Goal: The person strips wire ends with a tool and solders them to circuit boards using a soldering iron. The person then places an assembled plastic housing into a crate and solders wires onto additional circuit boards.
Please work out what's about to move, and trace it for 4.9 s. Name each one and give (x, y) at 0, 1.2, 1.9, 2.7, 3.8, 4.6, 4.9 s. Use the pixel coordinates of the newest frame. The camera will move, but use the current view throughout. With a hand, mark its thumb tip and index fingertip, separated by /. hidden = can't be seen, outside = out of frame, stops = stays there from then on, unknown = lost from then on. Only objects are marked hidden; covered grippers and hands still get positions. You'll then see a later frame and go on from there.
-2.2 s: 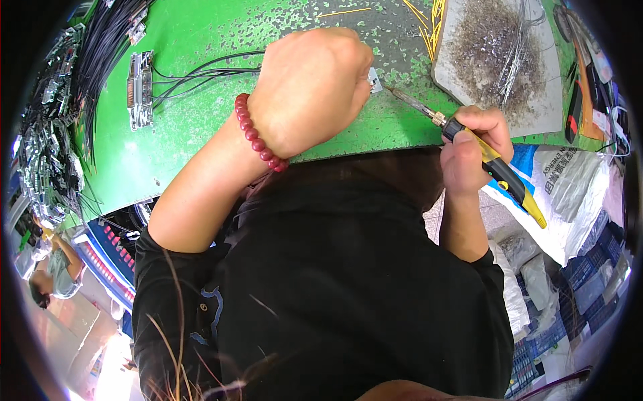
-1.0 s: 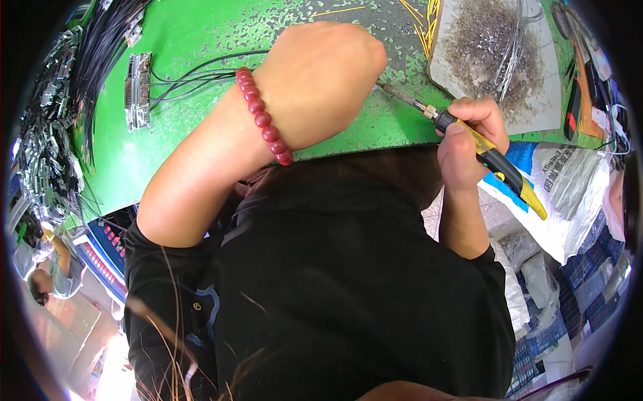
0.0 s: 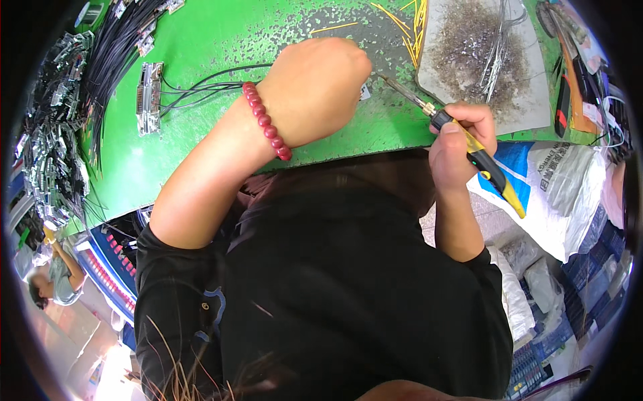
yellow and black soldering iron: (462, 138) (445, 138) (486, 145) (454, 60) (433, 109) (442, 105) (441, 126)
black plastic housing: hidden hidden hidden (375, 72) (281, 16) stops
right hand: (443, 124)/(450, 112) (419, 115)/(423, 104) (461, 107)/(468, 89) (454, 37)/(449, 25) (384, 86)/(405, 55) (394, 87)/(410, 61) (394, 95)/(408, 79)

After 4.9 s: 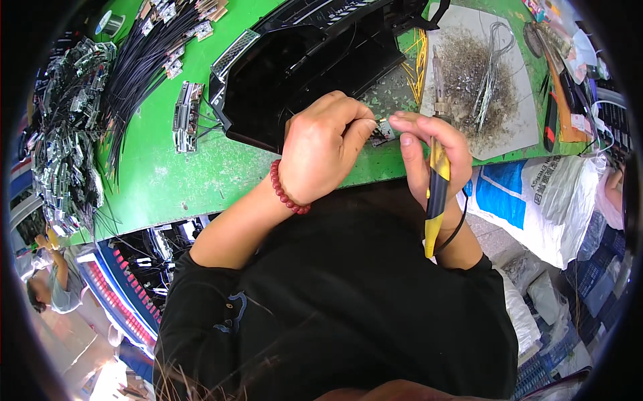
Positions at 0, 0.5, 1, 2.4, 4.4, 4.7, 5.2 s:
yellow and black soldering iron: (439, 155) (440, 155) (460, 152) (409, 147) (457, 170) stops
right hand: (400, 131)/(412, 118) (399, 134)/(412, 117) (418, 127)/(428, 113) (387, 139)/(392, 109) (436, 156)/(441, 148) (444, 159)/(446, 149) (441, 158)/(446, 149)

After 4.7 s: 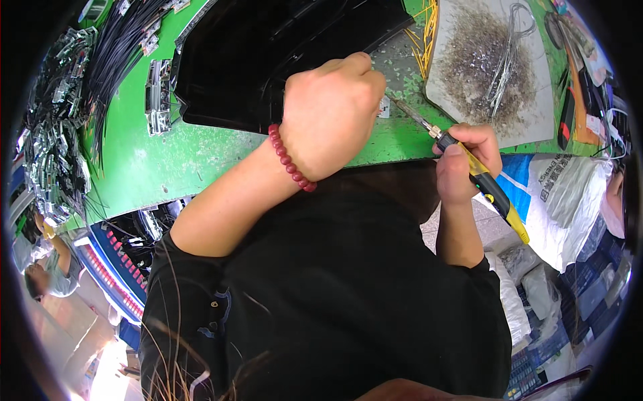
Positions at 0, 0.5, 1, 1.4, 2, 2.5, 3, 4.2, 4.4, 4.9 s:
right hand: (450, 144)/(453, 133) (447, 142)/(453, 132) (436, 145)/(445, 133) (429, 145)/(440, 135) (439, 146)/(450, 133) (435, 149)/(446, 138) (441, 147)/(449, 135) (442, 151)/(452, 142) (440, 152)/(450, 141) (450, 150)/(460, 140)

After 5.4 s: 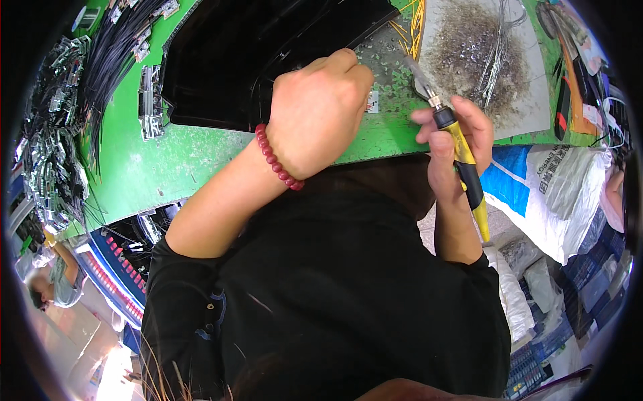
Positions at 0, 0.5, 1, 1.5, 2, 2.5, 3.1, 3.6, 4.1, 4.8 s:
yellow and black soldering iron: (455, 140) (432, 136) (435, 112) (416, 131) (432, 120) (407, 127) (489, 151) (522, 172) (535, 170) (527, 175)
small circuit board with black wires: (372, 102) (374, 109) (380, 107) (379, 91) (383, 99) (376, 107) stops
left hand: (357, 91)/(354, 93) (357, 100)/(354, 98) (364, 106)/(358, 102) (357, 100)/(357, 95) (360, 101)/(361, 94) (359, 102)/(356, 97) (369, 97)/(368, 96) (363, 100)/(370, 95) (363, 100)/(369, 96) (365, 101)/(367, 104)
right hand: (431, 134)/(449, 101) (389, 119)/(405, 87) (398, 100)/(402, 68) (393, 114)/(395, 107) (400, 102)/(404, 79) (375, 123)/(378, 100) (496, 161)/(476, 102) (514, 158)/(520, 142) (530, 149)/(527, 146) (522, 157)/(520, 152)

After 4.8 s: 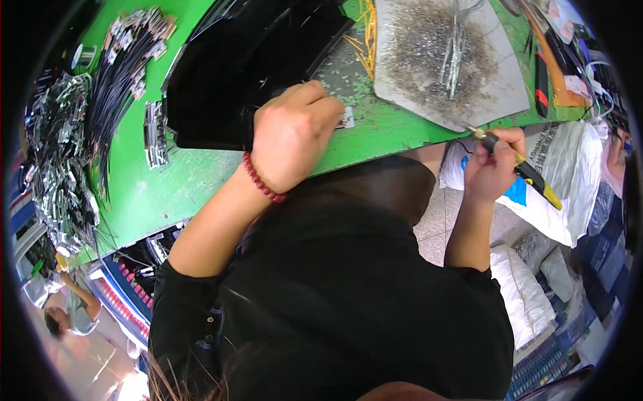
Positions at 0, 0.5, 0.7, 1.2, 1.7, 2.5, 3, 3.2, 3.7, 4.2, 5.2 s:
yellow and black soldering iron: (507, 156) (437, 140) (438, 139) (434, 141) (435, 141) (393, 136) (387, 123) (376, 133) (377, 134) (381, 128) (415, 128)
black plastic housing: (251, 62) (251, 62) (251, 62) (251, 62) (251, 62) (251, 62) (251, 62) (251, 62) (257, 29) (253, 46) (253, 46)
small circuit board with black wires: (346, 117) (346, 117) (346, 117) (346, 117) (346, 117) (344, 116) (341, 104) (345, 101) (342, 101) (341, 100) (366, 126)
left hand: (331, 114)/(332, 117) (331, 113)/(328, 116) (334, 112)/(331, 113) (332, 110)/(332, 110) (333, 109)/(330, 110) (328, 109)/(325, 106) (325, 112)/(322, 106) (329, 108)/(328, 96) (313, 64)/(316, 40) (311, 54)/(337, 32) (343, 121)/(344, 109)
right hand: (499, 139)/(496, 135) (413, 128)/(419, 122) (413, 128)/(419, 122) (410, 129)/(415, 121) (413, 130)/(420, 122) (361, 125)/(368, 103) (363, 110)/(361, 86) (361, 125)/(349, 108) (360, 119)/(355, 111) (356, 116)/(356, 103) (373, 115)/(389, 91)

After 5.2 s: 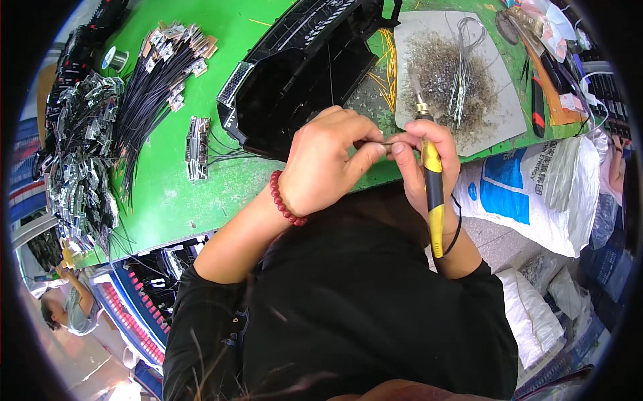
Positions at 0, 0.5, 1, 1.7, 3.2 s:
yellow and black soldering iron: (430, 154) (441, 152) (437, 149) (437, 147) (483, 184)
right hand: (395, 143)/(409, 123) (394, 148)/(427, 114) (398, 149)/(425, 112) (390, 159)/(407, 116) (501, 188)/(475, 154)

